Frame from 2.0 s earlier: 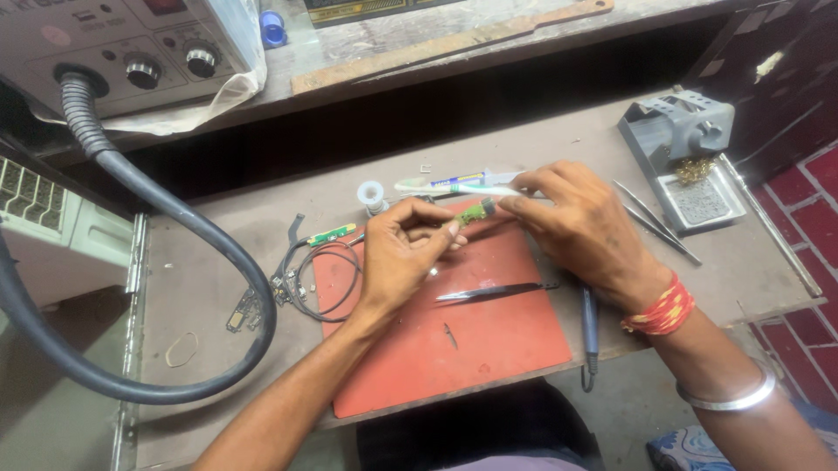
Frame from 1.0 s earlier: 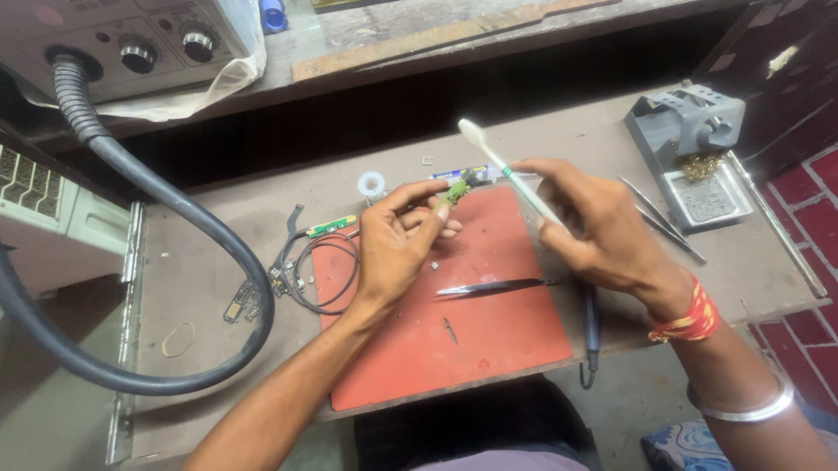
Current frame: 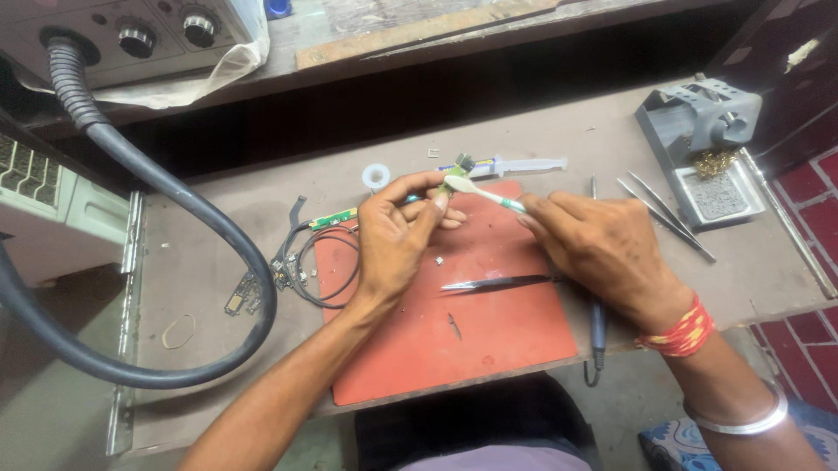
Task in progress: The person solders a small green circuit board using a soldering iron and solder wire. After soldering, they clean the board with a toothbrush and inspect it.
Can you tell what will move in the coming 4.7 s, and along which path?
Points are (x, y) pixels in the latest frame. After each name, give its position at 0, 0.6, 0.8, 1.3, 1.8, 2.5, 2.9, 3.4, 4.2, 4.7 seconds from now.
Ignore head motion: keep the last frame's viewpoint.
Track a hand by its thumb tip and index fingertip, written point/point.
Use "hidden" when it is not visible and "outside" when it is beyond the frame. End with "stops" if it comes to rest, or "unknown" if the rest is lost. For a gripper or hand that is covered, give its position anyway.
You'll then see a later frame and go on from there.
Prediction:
white and green toothbrush: (524, 211) (523, 210) (521, 213) (523, 214) (526, 214) (529, 211) (520, 219) (649, 129) (518, 208) (527, 194)
right hand: (525, 223)/(529, 206) (524, 219)/(529, 207) (521, 222)/(526, 211) (524, 223)/(529, 212) (528, 222)/(532, 212) (526, 222)/(532, 210) (522, 226)/(525, 213) (643, 137)/(624, 131) (527, 216)/(517, 199) (535, 206)/(519, 180)

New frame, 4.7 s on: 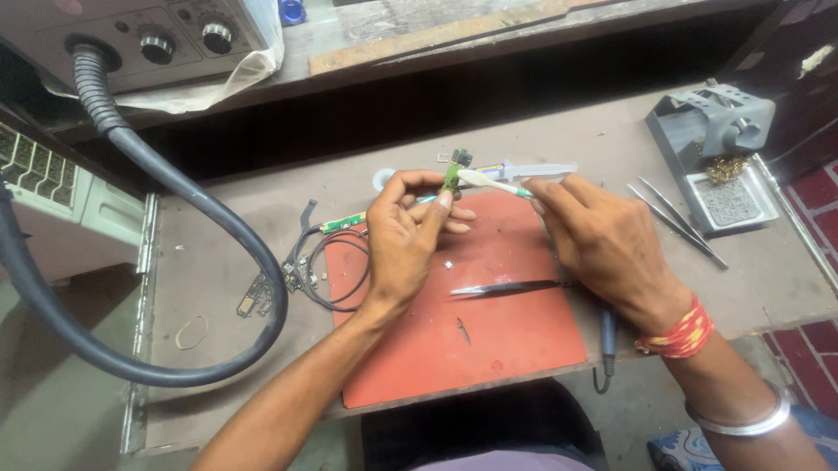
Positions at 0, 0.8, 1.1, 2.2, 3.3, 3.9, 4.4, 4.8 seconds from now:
white and green toothbrush: (537, 196) (538, 195) (533, 204) (556, 186) (535, 201) stops
right hand: (544, 208)/(529, 182) (543, 204)/(525, 182) (539, 210)/(523, 189) (561, 187)/(552, 167) (541, 206)/(526, 187) stops

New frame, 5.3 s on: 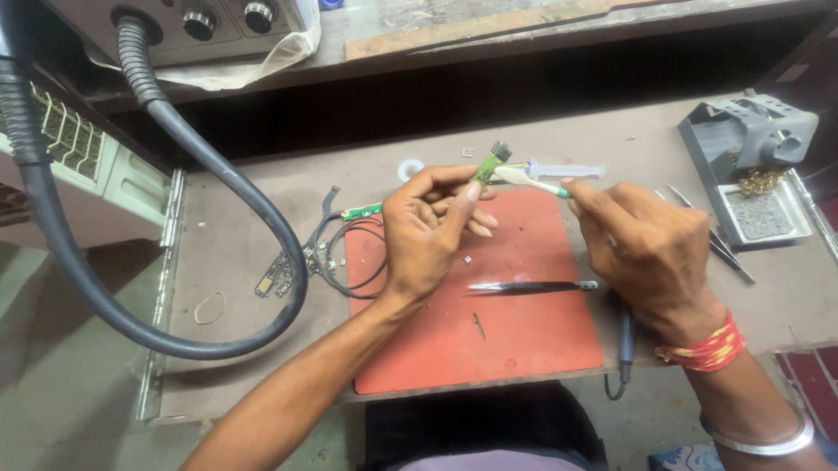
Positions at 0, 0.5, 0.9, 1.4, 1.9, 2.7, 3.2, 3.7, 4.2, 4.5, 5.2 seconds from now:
small green circuit board: (490, 165) (490, 166) (497, 169) (504, 171) (510, 174) (511, 170) (511, 168) (512, 169) (509, 165) (515, 172) (507, 171)
white and green toothbrush: (574, 198) (560, 218) (571, 213) (571, 205) (561, 212) (558, 213) (565, 210) (562, 210) (562, 213) (560, 214) (553, 224)
left hand: (472, 188)/(478, 170) (474, 190)/(478, 171) (478, 192)/(482, 170) (484, 195)/(488, 173) (485, 200)/(495, 176) (486, 198)/(494, 179) (485, 197)/(494, 177) (485, 199)/(494, 177) (485, 197)/(493, 176) (489, 200)/(500, 179) (484, 198)/(493, 177)
right hand: (579, 204)/(567, 187) (565, 219)/(555, 202) (576, 213)/(567, 195) (573, 207)/(574, 196) (564, 216)/(563, 201) (563, 221)/(558, 203) (567, 220)/(561, 199) (563, 222)/(559, 199) (564, 224)/(558, 201) (565, 225)/(557, 201) (560, 230)/(553, 209)

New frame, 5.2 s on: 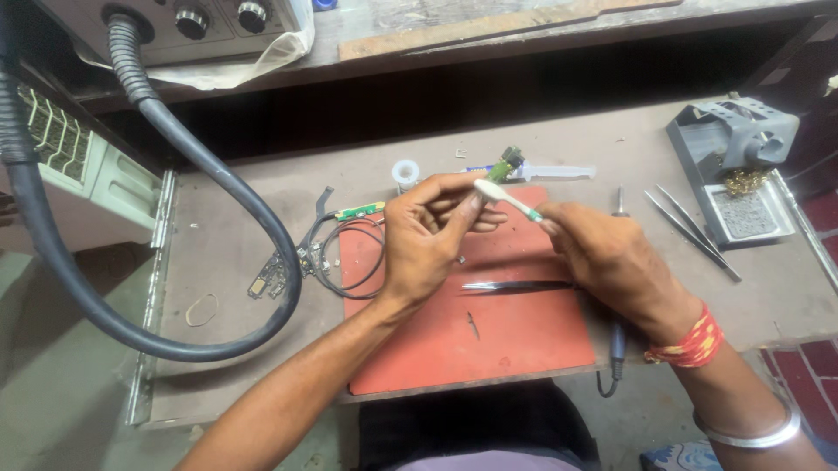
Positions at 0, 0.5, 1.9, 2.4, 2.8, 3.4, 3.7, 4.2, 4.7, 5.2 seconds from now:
right hand: (552, 229)/(545, 207) (550, 230)/(546, 215) (548, 225)/(542, 193) (555, 226)/(543, 195) (547, 228)/(541, 196) (547, 222)/(545, 191) (553, 229)/(536, 194) (545, 223)/(540, 191) stops

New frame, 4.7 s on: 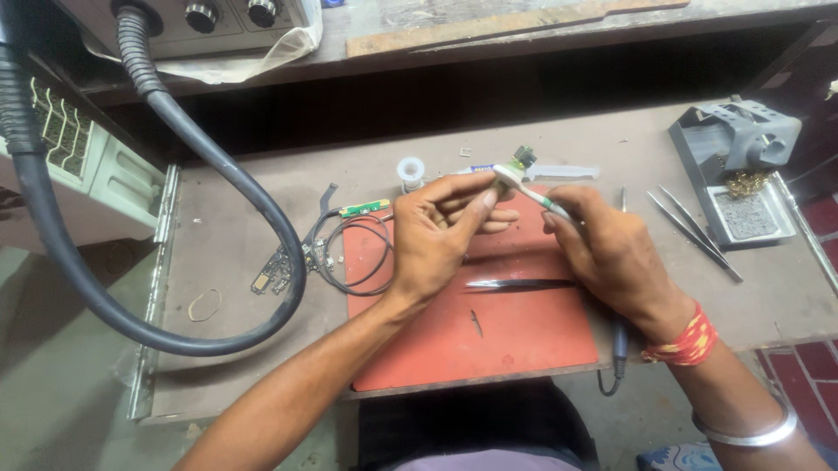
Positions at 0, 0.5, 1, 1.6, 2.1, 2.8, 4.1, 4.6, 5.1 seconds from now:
small green circuit board: (515, 169) (517, 170) (510, 174) (499, 166) (496, 157) (479, 148) (498, 162) (498, 161) (496, 136)
white and green toothbrush: (557, 209) (558, 211) (559, 213) (581, 199) (567, 203) (511, 221) (516, 216) stops
left hand: (489, 196)/(497, 172) (490, 196)/(498, 173) (488, 197)/(498, 173) (481, 192)/(487, 166) (475, 182)/(478, 155) (458, 171)/(463, 146) (481, 184)/(485, 149) (489, 180)/(486, 147) (491, 155)/(488, 123)
right hand: (551, 219)/(554, 190) (556, 222)/(550, 192) (556, 225)/(548, 194) (577, 202)/(576, 165) (555, 215)/(557, 190) (537, 248)/(500, 222) (535, 164)/(531, 139) (537, 164)/(532, 140) (535, 131)/(534, 107)

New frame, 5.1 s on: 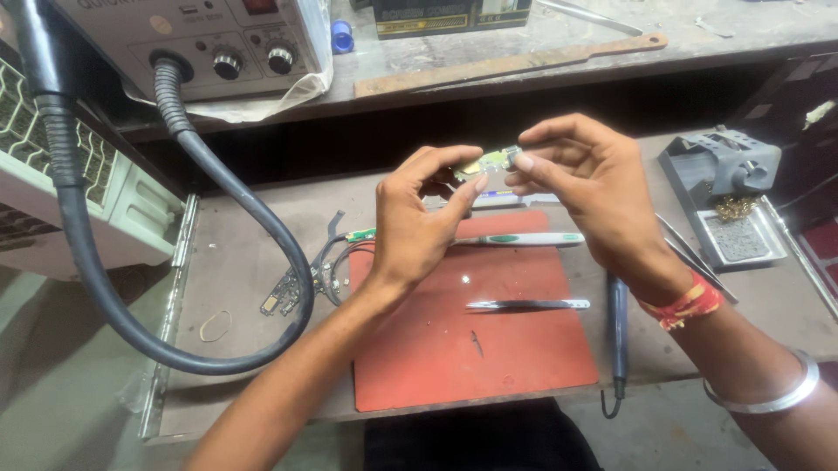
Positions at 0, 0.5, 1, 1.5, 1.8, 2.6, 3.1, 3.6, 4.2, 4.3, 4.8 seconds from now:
small green circuit board: (488, 164) (483, 133) (482, 93) (485, 75) stops
left hand: (484, 181)/(480, 152) (477, 150)/(473, 123) (470, 109)/(466, 89) (476, 90)/(472, 72) (478, 93)/(475, 72) (445, 77)/(451, 60) (448, 81)/(455, 53) (446, 76)/(450, 52) (443, 69)/(441, 47) (443, 69)/(441, 47) (443, 72)/(439, 56)
right hand: (524, 159)/(523, 137) (518, 121)/(518, 115) (514, 87)/(514, 88) (519, 69)/(517, 70) (519, 67)/(518, 68) (519, 65)/(519, 66) (519, 66)/(519, 67) (519, 67)/(519, 69) (523, 68)/(523, 72) (524, 68)/(526, 71) (524, 64)/(533, 65)

